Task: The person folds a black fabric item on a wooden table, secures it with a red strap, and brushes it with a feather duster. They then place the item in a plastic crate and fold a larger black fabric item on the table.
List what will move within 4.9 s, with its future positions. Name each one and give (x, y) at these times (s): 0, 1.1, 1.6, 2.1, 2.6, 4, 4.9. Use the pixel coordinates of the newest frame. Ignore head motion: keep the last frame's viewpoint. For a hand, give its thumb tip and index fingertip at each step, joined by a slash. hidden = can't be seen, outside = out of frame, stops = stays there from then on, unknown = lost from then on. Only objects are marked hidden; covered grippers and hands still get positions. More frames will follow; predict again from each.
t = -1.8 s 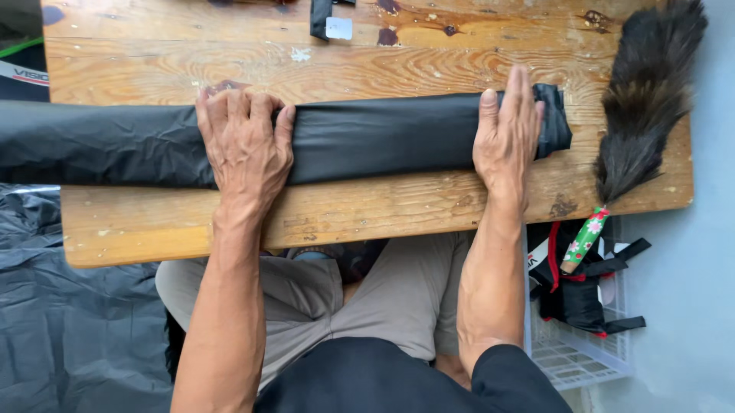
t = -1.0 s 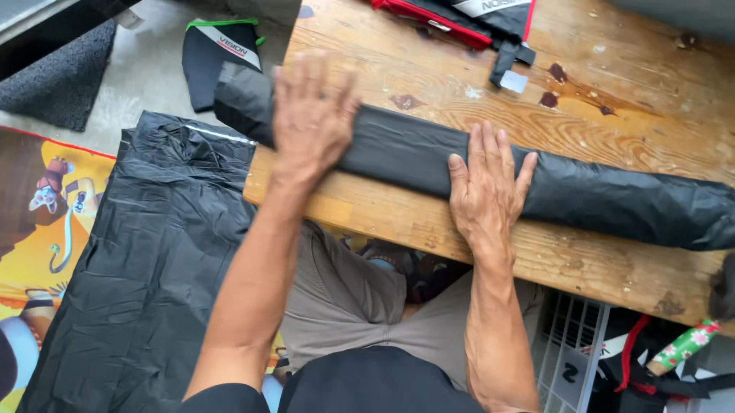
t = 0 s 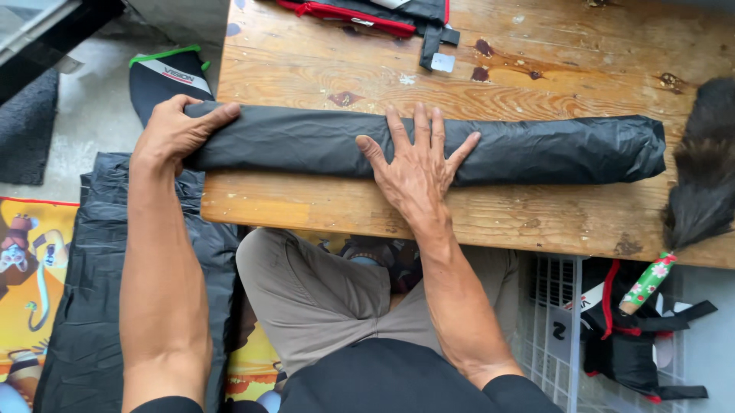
black fabric item with red trim: (419, 147) (473, 141) (503, 132) (503, 140) (487, 135) (402, 145) (427, 133)
left hand: (239, 116)/(208, 115) (415, 114)/(408, 105) (435, 159)/(404, 128) (470, 172)/(463, 73) (493, 163)/(494, 119) (248, 71)/(280, 49) (372, 151)/(368, 116)
right hand: (362, 147)/(390, 118) (382, 154)/(405, 123) (568, 161)/(622, 157) (440, 131)/(441, 115) (541, 144)/(606, 167) (355, 186)/(381, 133) (364, 212)/(400, 132)

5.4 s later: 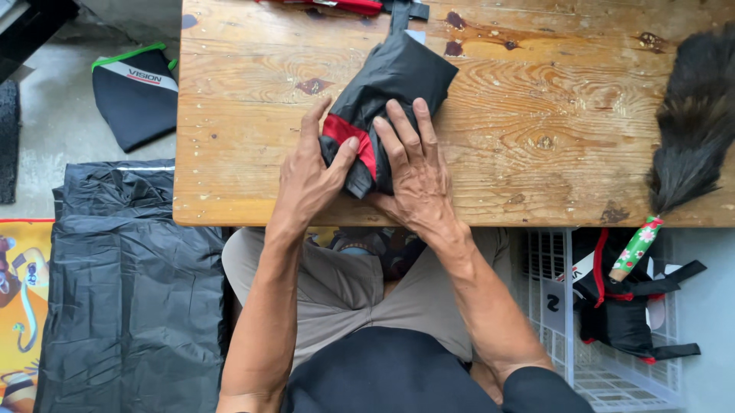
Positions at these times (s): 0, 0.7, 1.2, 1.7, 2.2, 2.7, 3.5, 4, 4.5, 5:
black fabric item with red trim: (385, 111) (389, 146) (391, 164) (402, 138) (395, 126) (404, 129) (395, 135) (395, 148) stops
left hand: (357, 147)/(331, 104) (369, 220)/(343, 111) (364, 181)/(398, 157) (404, 195)/(376, 112) (385, 105)/(374, 131) (403, 76)/(395, 101) (384, 81)/(379, 70) (399, 87)/(385, 116) (395, 85)/(383, 115) (391, 88)/(380, 119)
right hand: (362, 199)/(375, 125) (390, 208)/(401, 164) (399, 208)/(418, 176) (406, 190)/(439, 150) (408, 106)/(422, 87) (410, 100)/(425, 84) (403, 78)/(399, 104) (408, 88)/(407, 117) (412, 90)/(410, 119) (393, 109)/(424, 109)

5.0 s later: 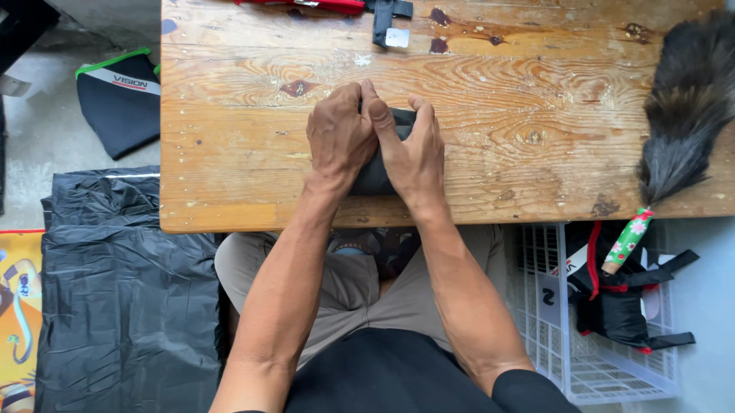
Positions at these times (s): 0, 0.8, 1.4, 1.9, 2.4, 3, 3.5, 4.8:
black fabric item with red trim: (377, 151) (380, 155) (399, 160) (405, 133) (411, 134) (415, 199) (412, 210) (433, 217)
black VISION pouch with red zipper: (386, 11) (386, 11) (386, 11) hidden hidden (445, 59) (431, 134) (421, 152)
left hand: (372, 89)/(363, 120) (356, 91)/(353, 126) (384, 92)/(378, 130) unknown
right hand: (373, 111)/(407, 108) (368, 147)/(392, 115) (383, 192)/(406, 131) (407, 152)/(433, 124) (415, 157)/(440, 124) (440, 211)/(423, 174) (435, 220)/(429, 182) (440, 219)/(449, 195)

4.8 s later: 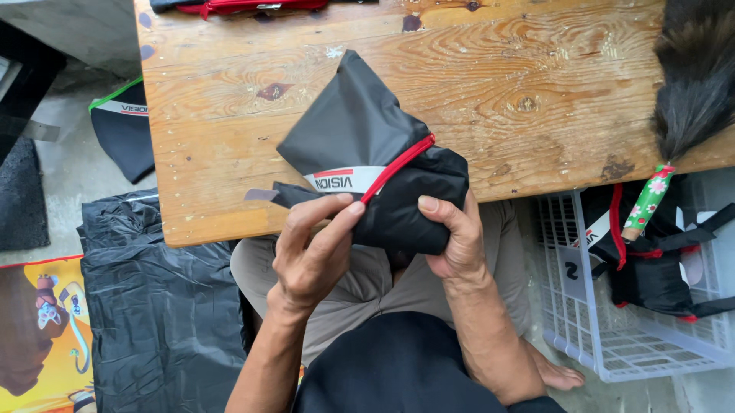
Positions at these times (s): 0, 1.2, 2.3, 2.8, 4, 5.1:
black fabric item with red trim: (416, 201) (455, 191) (399, 216) (373, 200) hidden hidden
black VISION pouch with red zipper: (354, 138) (380, 148) (356, 170) (350, 153) (325, 155) (334, 166)
left hand: (343, 218)/(363, 214) (350, 223)/(328, 190) (364, 217)/(360, 195) (399, 236)/(379, 187) (356, 155)/(357, 116) (373, 174)/(363, 176)
right hand: (422, 202)/(430, 176) (426, 206)/(461, 178) (372, 235)/(411, 167) (372, 174)/(395, 153) (351, 222)/(373, 167) (385, 220)/(390, 217)

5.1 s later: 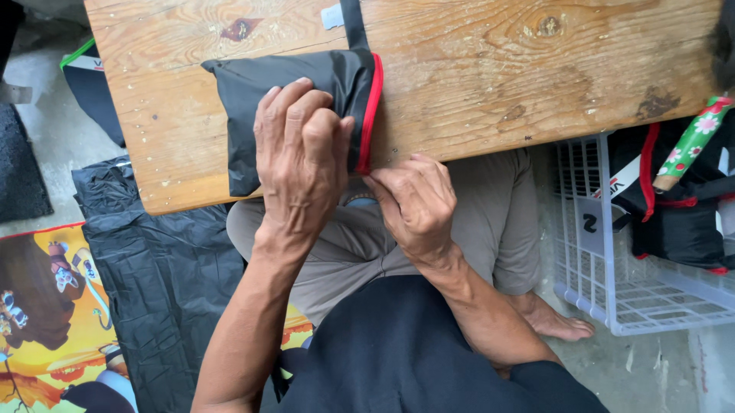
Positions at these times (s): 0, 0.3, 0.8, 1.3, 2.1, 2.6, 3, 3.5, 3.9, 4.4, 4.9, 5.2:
black VISION pouch with red zipper: (299, 120) (294, 122) (292, 122) (291, 121) (304, 131) (311, 126) (315, 134) (328, 135) (322, 136) (317, 134) (323, 126) (320, 122)
feather duster with green floral handle: (724, 69) (724, 69) (724, 69) (724, 69) (724, 69) (724, 69) (724, 69) (724, 69) (724, 69) (724, 69) (724, 69) outside
left hand: (345, 129)/(334, 131) (322, 165)/(339, 152) (352, 162)/(349, 170) (350, 168)/(342, 185) (306, 165)/(258, 129) (348, 163)/(307, 117) (332, 161)/(294, 110) (312, 132)/(290, 118) (302, 145)/(289, 130) (306, 160)/(279, 134) (309, 165)/(266, 128) (317, 169)/(275, 135)
right hand: (369, 181)/(375, 178) (350, 192)/(374, 173) (371, 190)/(363, 183) (373, 183)/(369, 176) (363, 103)/(376, 66) (301, 73)/(329, 1) (305, 61)/(327, 83) (307, 57)/(325, 73) (317, 119)/(319, 86) (356, 110)/(349, 64) (659, 60)/outside (732, 79)/outside

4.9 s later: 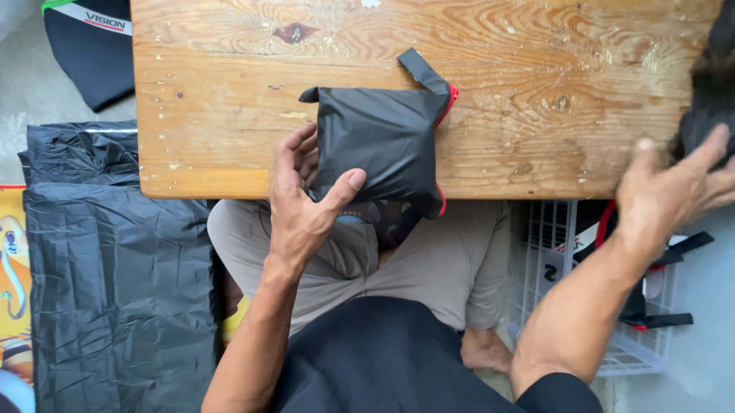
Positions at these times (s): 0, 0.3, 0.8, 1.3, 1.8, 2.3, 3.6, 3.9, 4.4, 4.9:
black VISION pouch with red zipper: (377, 146) (374, 142) (391, 122) (391, 138) (386, 139) (380, 151) (373, 121) (368, 146) (378, 107) (374, 128)
feather duster with green floral handle: (714, 103) (714, 88) (433, 163) (562, 67) (523, 106) (459, 150) (416, 205) (434, 130) (411, 206) (460, 103)
left hand: (359, 181)/(316, 135) (365, 185)/(320, 143) (383, 199)/(353, 160) (384, 179)/(318, 109) (351, 162)/(320, 131) (357, 169)/(313, 119) (325, 187)/(306, 137) (334, 185)/(316, 146) (315, 162)/(315, 149) (321, 164)/(306, 153)
right hand: (639, 152)/(718, 132) (679, 177)/(701, 170) (571, 190)/(549, 163) (594, 163)/(590, 132) (524, 255)/(519, 231) (489, 260)/(483, 236) (529, 275)/(502, 243) (558, 176)/(539, 148) (522, 242)/(505, 213) (518, 236)/(498, 204)

